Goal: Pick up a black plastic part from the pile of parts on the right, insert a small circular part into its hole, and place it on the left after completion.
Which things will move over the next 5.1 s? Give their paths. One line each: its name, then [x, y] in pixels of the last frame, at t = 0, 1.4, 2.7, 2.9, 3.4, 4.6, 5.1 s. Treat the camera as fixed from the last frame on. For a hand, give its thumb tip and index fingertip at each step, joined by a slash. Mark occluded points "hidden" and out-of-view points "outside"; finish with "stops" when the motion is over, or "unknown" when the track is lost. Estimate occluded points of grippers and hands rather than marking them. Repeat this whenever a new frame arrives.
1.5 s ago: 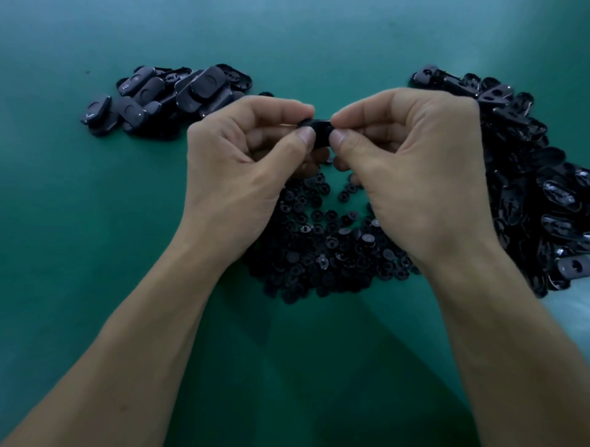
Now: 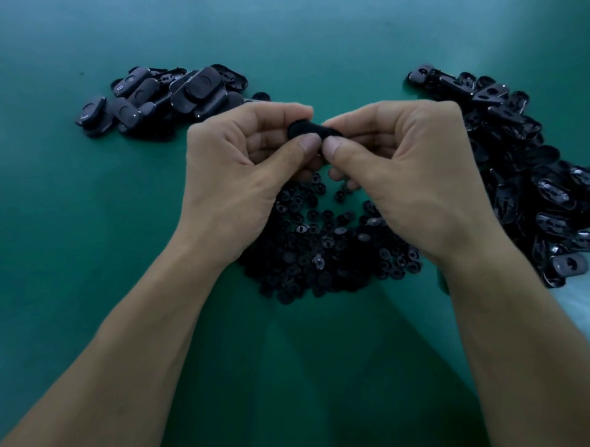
black oblong plastic part: [313, 132] [204, 80] stops
black oblong plastic part: hidden hidden [315, 133] [317, 138] [321, 131] [303, 125] [310, 132]
small black circular part: hidden hidden hidden hidden hidden [355, 147] [344, 129]
left hand: [317, 139]/[312, 117] [254, 95]/[214, 69] [308, 120]/[298, 107] [309, 117]/[298, 108] [332, 147]/[305, 135] [295, 110]/[288, 105] [303, 121]/[301, 103]
right hand: [324, 141]/[316, 131] [429, 151]/[420, 125] [318, 127]/[326, 125] [317, 129]/[329, 132] [327, 113]/[350, 106] [353, 130]/[351, 141] [340, 130]/[337, 120]

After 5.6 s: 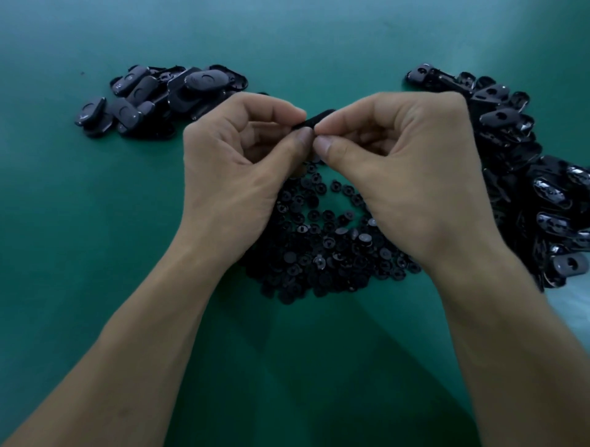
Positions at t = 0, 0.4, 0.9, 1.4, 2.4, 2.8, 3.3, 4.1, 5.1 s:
black oblong plastic part: [313, 122] [316, 127] [308, 131] [320, 139] [320, 147] [241, 96] [210, 77] stops
black oblong plastic part: hidden hidden hidden hidden hidden hidden [460, 143] [315, 118] [312, 133]
left hand: [312, 133]/[304, 119] [315, 138]/[309, 123] [316, 139]/[309, 124] [327, 148]/[312, 114] [323, 150]/[308, 125] [251, 109]/[244, 83] [249, 113]/[233, 80] [320, 120]/[314, 124] [325, 130]/[317, 123]
right hand: [313, 138]/[311, 131] [326, 128]/[328, 125] [323, 130]/[308, 122] [330, 138]/[323, 118] [336, 135]/[326, 130] [430, 150]/[438, 117] [468, 144]/[454, 123] [316, 141]/[327, 120] [318, 128]/[332, 122]

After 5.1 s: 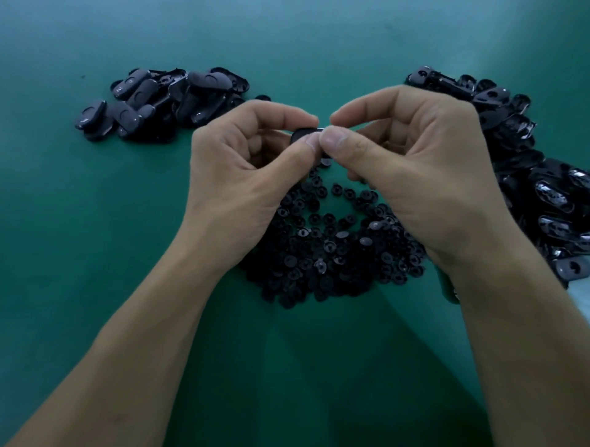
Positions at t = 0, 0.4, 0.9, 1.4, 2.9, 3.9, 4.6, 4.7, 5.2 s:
black oblong plastic part: [312, 137] [324, 152] [325, 151] [325, 148] [322, 148] [326, 149] [317, 139] [315, 139] [307, 137]
small black circular part: hidden hidden hidden [336, 190] [329, 182] [358, 111] [336, 123] [332, 122] [331, 135]
left hand: [325, 134]/[317, 127] [321, 139]/[310, 139] [314, 132]/[313, 137] [314, 129]/[315, 131] [308, 128]/[314, 126] [317, 138]/[316, 127] [326, 156]/[322, 117] [334, 158]/[327, 116] [317, 125]/[299, 120]
right hand: [317, 132]/[332, 127] [322, 126]/[325, 135] [327, 120]/[328, 135] [333, 115]/[330, 138] [325, 176]/[330, 179] [347, 111]/[352, 96] [331, 128]/[333, 117] [328, 127]/[327, 111] [321, 135]/[329, 133]

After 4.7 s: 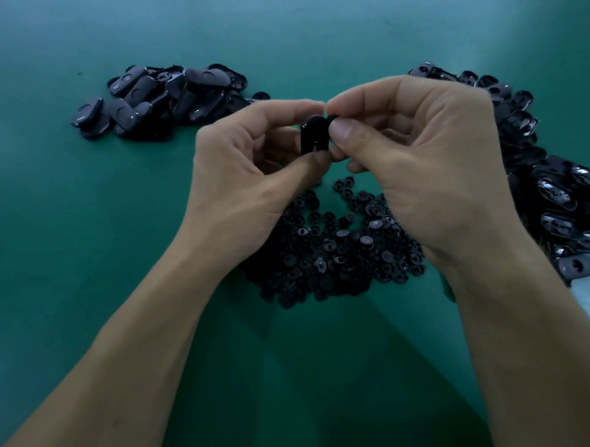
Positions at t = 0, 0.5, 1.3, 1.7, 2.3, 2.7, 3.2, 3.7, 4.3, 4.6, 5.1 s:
black oblong plastic part: [314, 137] [306, 134] [314, 136] [319, 135] [319, 138] [309, 135] [313, 134] [317, 141] [312, 149] [315, 140] [326, 152]
small black circular part: [332, 120] [330, 133] [323, 135] [324, 139] hidden hidden hidden hidden hidden hidden hidden
left hand: [334, 156]/[327, 113] [317, 123]/[298, 118] [319, 146]/[314, 128] [318, 145]/[315, 127] [321, 150]/[321, 130] [324, 150]/[314, 125] [316, 145]/[307, 122] [318, 152]/[312, 129] [311, 159]/[309, 144] [316, 147]/[313, 125] [322, 148]/[329, 135]
right hand: [328, 124]/[327, 108] [321, 133]/[329, 130] [324, 135]/[321, 128] [327, 139]/[343, 126] [328, 143]/[348, 135] [327, 139]/[327, 140] [320, 139]/[314, 111] [325, 145]/[327, 135] [322, 158]/[315, 141] [324, 147]/[318, 135] [333, 150]/[320, 135]

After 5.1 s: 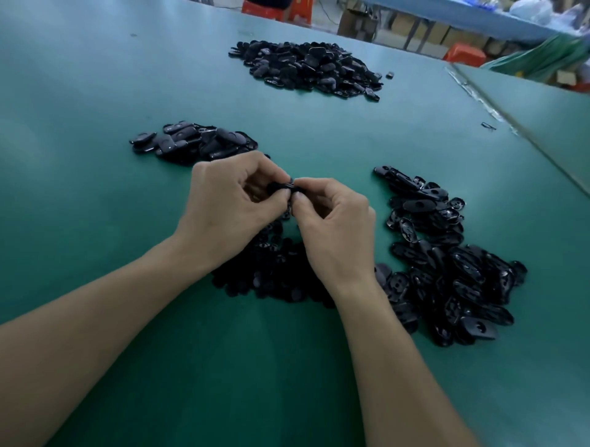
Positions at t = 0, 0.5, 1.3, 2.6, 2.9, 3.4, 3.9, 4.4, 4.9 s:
black oblong plastic part: [287, 188] [292, 186] [268, 135] [222, 141] stops
black oblong plastic part: hidden hidden hidden hidden [399, 220] [310, 201] [294, 188] [279, 167] [281, 168]
left hand: [288, 188]/[291, 178] [288, 179]/[295, 171] [257, 128]/[251, 126] [210, 119]/[221, 133] [207, 127]/[223, 152] [245, 128]/[244, 164] [292, 176]/[287, 178] [272, 160]/[275, 160] [274, 164]/[273, 162]
right hand: [297, 193]/[289, 182] [296, 186]/[294, 173] [309, 162]/[322, 215] [381, 228]/[379, 207] [406, 235]/[385, 204] [303, 195]/[318, 176] [306, 180]/[306, 185] [285, 207]/[281, 208] [274, 214]/[277, 209]

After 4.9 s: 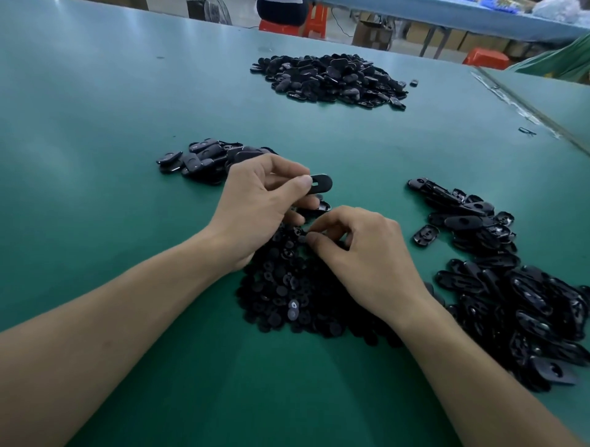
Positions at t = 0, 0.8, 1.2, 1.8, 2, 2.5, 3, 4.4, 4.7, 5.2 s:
black oblong plastic part: [313, 184] [314, 186] [317, 189] [320, 196] [323, 199] [325, 204] stops
small black circular part: [302, 239] [303, 240] [341, 214] [333, 208] [335, 204] [333, 205] hidden hidden hidden hidden
left hand: [306, 180]/[305, 178] [309, 181]/[308, 180] [312, 185]/[312, 182] [316, 200]/[316, 189] [319, 204]/[319, 193] [322, 216]/[326, 201] [322, 217]/[329, 203] [325, 200]/[325, 193] [325, 202]/[326, 192] [327, 213]/[328, 196]
right hand: [307, 233]/[309, 227] [304, 236]/[310, 240] [342, 207]/[343, 218] [334, 208]/[329, 204] [335, 203]/[333, 199] [333, 204]/[334, 202] [330, 207]/[331, 206] [327, 206]/[325, 202] [329, 207]/[326, 203] [333, 210]/[331, 211]

